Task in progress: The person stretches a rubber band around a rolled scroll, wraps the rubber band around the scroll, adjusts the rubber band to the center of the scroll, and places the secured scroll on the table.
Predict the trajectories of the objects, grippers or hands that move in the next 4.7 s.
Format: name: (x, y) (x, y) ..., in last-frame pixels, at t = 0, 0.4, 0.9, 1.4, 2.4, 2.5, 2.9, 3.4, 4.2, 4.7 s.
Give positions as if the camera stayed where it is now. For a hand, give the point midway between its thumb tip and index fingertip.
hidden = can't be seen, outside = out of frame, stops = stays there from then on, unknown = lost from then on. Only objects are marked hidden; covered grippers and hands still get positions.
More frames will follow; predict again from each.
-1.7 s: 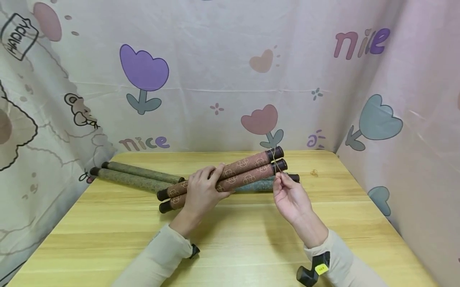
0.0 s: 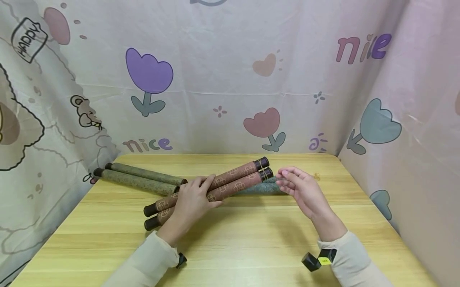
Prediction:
red patterned rolled scroll: (210, 193) (212, 199) (214, 206) (215, 206) (214, 205) (212, 200) (216, 191) (211, 194) (210, 198) (212, 201)
yellow rubber band: (261, 169) (266, 178) (271, 187) (270, 189) (260, 185) (258, 182) (258, 170) (257, 173) (258, 186) (259, 196)
left hand: (215, 191) (218, 197) (223, 203) (225, 206) (223, 201) (221, 197) (219, 191) (217, 192) (217, 198) (218, 202)
right hand: (277, 173) (276, 175) (271, 184) (267, 191) (257, 194) (257, 193) (261, 187) (260, 186) (263, 185) (259, 197)

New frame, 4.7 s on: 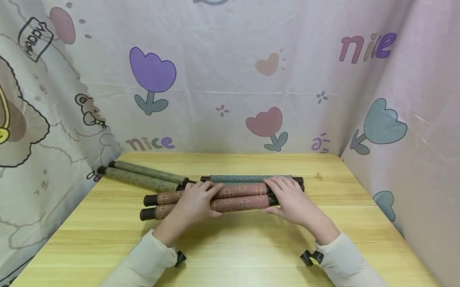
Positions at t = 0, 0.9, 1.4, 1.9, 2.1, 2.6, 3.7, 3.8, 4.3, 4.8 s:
red patterned rolled scroll: (214, 199) (219, 207) (225, 206) (233, 200) (236, 197) (239, 201) (237, 205) stops
left hand: (219, 201) (224, 210) (228, 208) (214, 200) (208, 198) (207, 205) (205, 209) stops
right hand: (260, 197) (254, 209) (254, 207) (262, 201) (266, 199) (267, 203) stops

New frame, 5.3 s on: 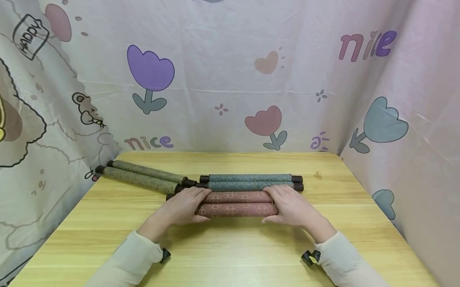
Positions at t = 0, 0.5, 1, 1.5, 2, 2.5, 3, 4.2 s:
left hand: (205, 206) (207, 207) (205, 207) (207, 209) stops
right hand: (259, 208) (262, 207) (263, 206) (255, 209) (262, 207) (259, 210) (251, 215) (258, 210)

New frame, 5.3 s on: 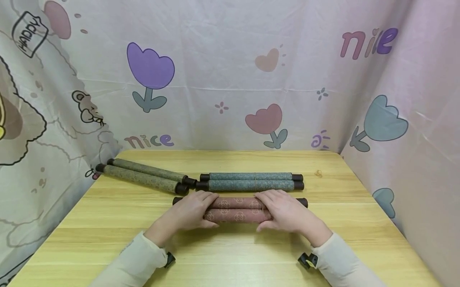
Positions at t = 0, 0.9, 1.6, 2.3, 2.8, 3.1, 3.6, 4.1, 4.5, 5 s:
red patterned rolled scroll: (240, 210) (239, 209) (244, 211) (241, 208) (245, 210) (246, 211) (242, 207) (244, 210) (246, 212) (249, 215)
left hand: (213, 212) (212, 211) (216, 214) (215, 211) (218, 214) (219, 214) (216, 211) (217, 214) (220, 215) (222, 217)
right hand: (252, 213) (254, 211) (248, 214) (253, 209) (245, 214) (245, 215) (252, 210) (250, 212) (248, 215) (242, 218)

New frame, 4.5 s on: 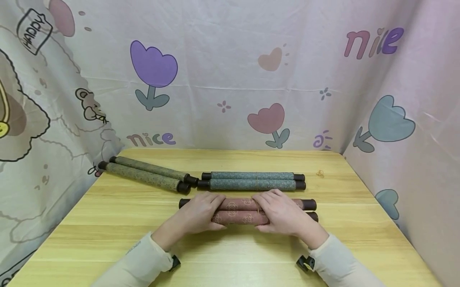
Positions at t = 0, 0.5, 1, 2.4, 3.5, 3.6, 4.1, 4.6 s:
red patterned rolled scroll: (247, 211) (251, 214) (249, 211) (238, 199) (240, 201) (241, 201) (251, 200) (258, 198)
yellow rubber band: (257, 211) (256, 211) (254, 210) (240, 198) (242, 200) (243, 200) (251, 199) (258, 198)
left hand: (221, 214) (223, 216) (221, 214) (209, 203) (211, 205) (213, 204) (221, 203) (230, 202)
right hand: (249, 214) (244, 217) (248, 213) (260, 201) (265, 203) (267, 203) (274, 202) (281, 200)

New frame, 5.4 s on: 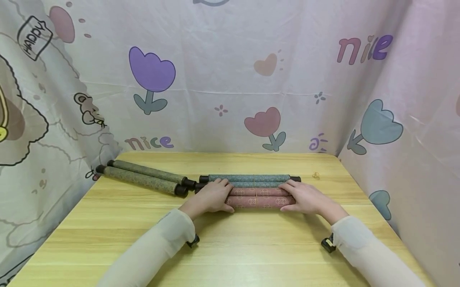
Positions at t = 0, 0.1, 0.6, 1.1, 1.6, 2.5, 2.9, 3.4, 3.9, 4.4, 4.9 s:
yellow rubber band: (316, 175) (316, 175) (316, 175) (316, 175) (316, 175) (316, 175) (316, 175) (316, 175) (315, 174) (305, 169) (283, 170)
left hand: (230, 201) (230, 201) (229, 203) (229, 202) (229, 203) (229, 202) (229, 203) (228, 203) (230, 198) (234, 190) (237, 181)
right hand: (276, 199) (276, 200) (275, 202) (278, 203) (287, 186) (313, 175) (314, 175) (314, 177) (313, 175) (304, 170) (281, 170)

